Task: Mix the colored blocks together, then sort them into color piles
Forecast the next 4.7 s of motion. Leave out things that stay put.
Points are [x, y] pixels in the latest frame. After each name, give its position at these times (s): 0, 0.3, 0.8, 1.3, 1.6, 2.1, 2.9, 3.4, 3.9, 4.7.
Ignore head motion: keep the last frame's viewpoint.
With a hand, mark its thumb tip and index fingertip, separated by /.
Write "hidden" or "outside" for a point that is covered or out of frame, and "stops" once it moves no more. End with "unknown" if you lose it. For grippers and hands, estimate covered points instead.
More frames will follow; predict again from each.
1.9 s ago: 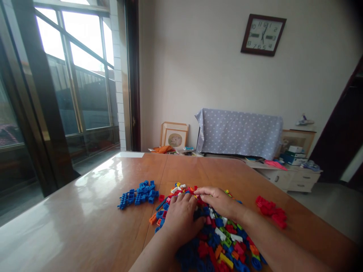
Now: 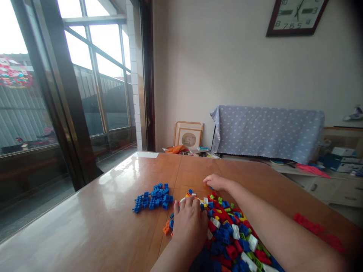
pile of mixed colored blocks: [224, 236] [229, 243] [233, 253] [235, 254] [235, 252] [238, 255] [246, 252] [249, 250] stops
red building block: hidden hidden hidden hidden hidden hidden hidden hidden [270, 222] [297, 212]
left hand: [203, 211]/[203, 204] [207, 212]/[205, 208] [212, 212]/[206, 214] [214, 213]/[205, 213] [214, 213]/[207, 212] [218, 216]/[213, 220] [216, 231]/[220, 225] [221, 224]/[226, 225] [227, 225]/[230, 223] [229, 225]/[228, 222]
right hand: [203, 181]/[203, 181] [213, 191]/[213, 195] [225, 202]/[218, 201] [254, 191]/[246, 190] [249, 204]/[246, 203] [243, 217]/[236, 210] [265, 244]/[253, 235] [269, 222]/[255, 205] [273, 224]/[268, 222] [299, 214]/[293, 211]

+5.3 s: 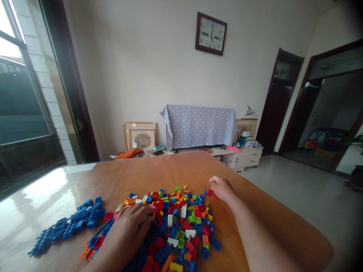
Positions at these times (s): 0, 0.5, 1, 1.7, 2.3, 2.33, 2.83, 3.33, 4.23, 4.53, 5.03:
pile of mixed colored blocks: [159, 231] [159, 231] [159, 231] [159, 231] [159, 231] [159, 231] [159, 231] [159, 231] [160, 235] [162, 236] [162, 240]
red building block: hidden hidden hidden hidden [198, 191] [199, 191] [209, 186] [218, 182] hidden hidden hidden
left hand: [152, 217]/[155, 215] [153, 218]/[155, 216] [154, 218]/[157, 219] [154, 218]/[157, 219] [155, 219]/[158, 218] [155, 220]/[158, 218] [155, 220]/[158, 218] [155, 220]/[158, 218] [165, 253]/[164, 210] [159, 241]/[163, 213] [145, 223]/[151, 212]
right hand: [212, 184]/[209, 184] [209, 186]/[205, 187] [193, 195]/[187, 193] [180, 208]/[174, 198] [197, 193]/[197, 194] [199, 193]/[199, 195] [208, 187]/[205, 188] [220, 177]/[216, 175] [176, 240]/[169, 204] [173, 239]/[166, 211] [181, 213]/[175, 211]

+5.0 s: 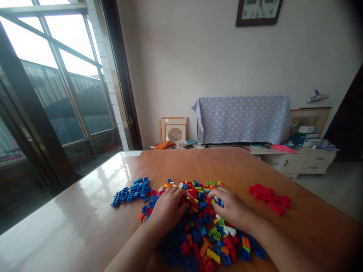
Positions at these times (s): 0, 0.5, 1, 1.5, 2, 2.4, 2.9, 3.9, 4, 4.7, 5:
blue building block: hidden hidden hidden hidden hidden hidden hidden [176, 186] [165, 187] [127, 191] hidden
left hand: [183, 204]/[188, 197] [186, 196]/[189, 186] [182, 199]/[190, 190] [182, 197]/[187, 193] [179, 200]/[186, 196] [177, 196]/[184, 190] [181, 205]/[185, 205] [176, 181]/[177, 183] [167, 177]/[165, 181] [130, 188]/[128, 185] [138, 194]/[142, 191]
right hand: [217, 204]/[210, 201] [211, 200]/[208, 190] [219, 189]/[212, 185] [216, 196]/[210, 194] [214, 200]/[210, 197] [215, 198]/[211, 197] [218, 196]/[213, 196] stops

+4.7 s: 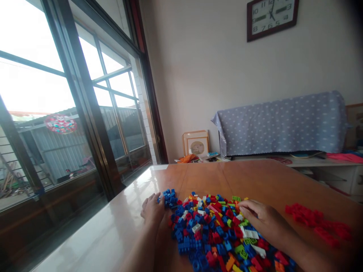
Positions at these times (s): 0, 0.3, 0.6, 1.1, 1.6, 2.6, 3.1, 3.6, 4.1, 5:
red building block: hidden hidden hidden hidden hidden [220, 224] [300, 198] [299, 203] hidden hidden
left hand: [162, 196]/[160, 194] [168, 201]/[171, 199] [172, 209]/[175, 207] [177, 208]/[182, 208] [180, 203]/[181, 204] [221, 224]/[218, 227] [206, 212]/[205, 209] [200, 207]/[199, 207] [204, 214]/[201, 204] [206, 220]/[204, 204]
right hand: [242, 210]/[239, 211] [242, 210]/[239, 210] [242, 209]/[239, 212] [243, 209]/[239, 211] [242, 209]/[240, 212] [225, 232]/[218, 224] [299, 193]/[295, 190] [298, 200]/[297, 200] [268, 198]/[264, 197] [292, 206]/[294, 211]

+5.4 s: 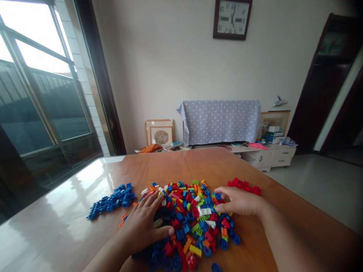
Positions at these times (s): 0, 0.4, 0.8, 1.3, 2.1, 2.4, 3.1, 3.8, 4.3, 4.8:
red building block: hidden hidden hidden hidden hidden hidden [175, 188] [194, 191] [233, 180] [230, 182]
left hand: [170, 229]/[164, 195] [175, 226]/[171, 196] [174, 219]/[178, 205] [173, 212]/[176, 203] [160, 195]/[163, 189] [170, 193]/[173, 187] [177, 191]/[178, 191] [200, 195]/[194, 186] [171, 195]/[169, 191] [165, 196]/[164, 193]
right hand: [218, 209]/[214, 194] [207, 208]/[200, 194] [195, 208]/[186, 198] [197, 207]/[185, 191] [199, 199]/[204, 206] [205, 191]/[209, 198] [207, 191]/[207, 196] [196, 199]/[190, 194] [235, 183]/[234, 182] [232, 181]/[228, 182]

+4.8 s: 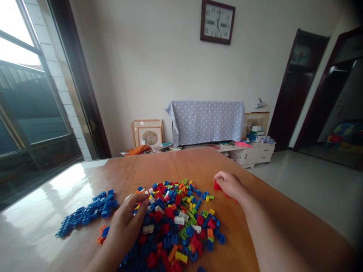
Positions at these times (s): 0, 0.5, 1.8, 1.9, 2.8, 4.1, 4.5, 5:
pile of mixed colored blocks: [167, 224] [167, 224] [167, 224] [167, 224] [167, 224] [161, 236] [161, 235] [169, 228]
red building block: hidden hidden [193, 190] [207, 183] hidden hidden hidden hidden
left hand: [149, 203]/[149, 199] [148, 203]/[149, 199] [157, 211]/[158, 207] [157, 211]/[158, 207] [148, 207]/[152, 206] [153, 204]/[159, 202] [152, 204]/[157, 201] [154, 205]/[156, 201]
right hand: [219, 181]/[215, 182] [201, 194]/[197, 195] [198, 193]/[195, 191] [209, 187]/[208, 185] [209, 186]/[208, 186] [175, 217]/[165, 217] [171, 225]/[169, 225] [195, 195]/[191, 187]

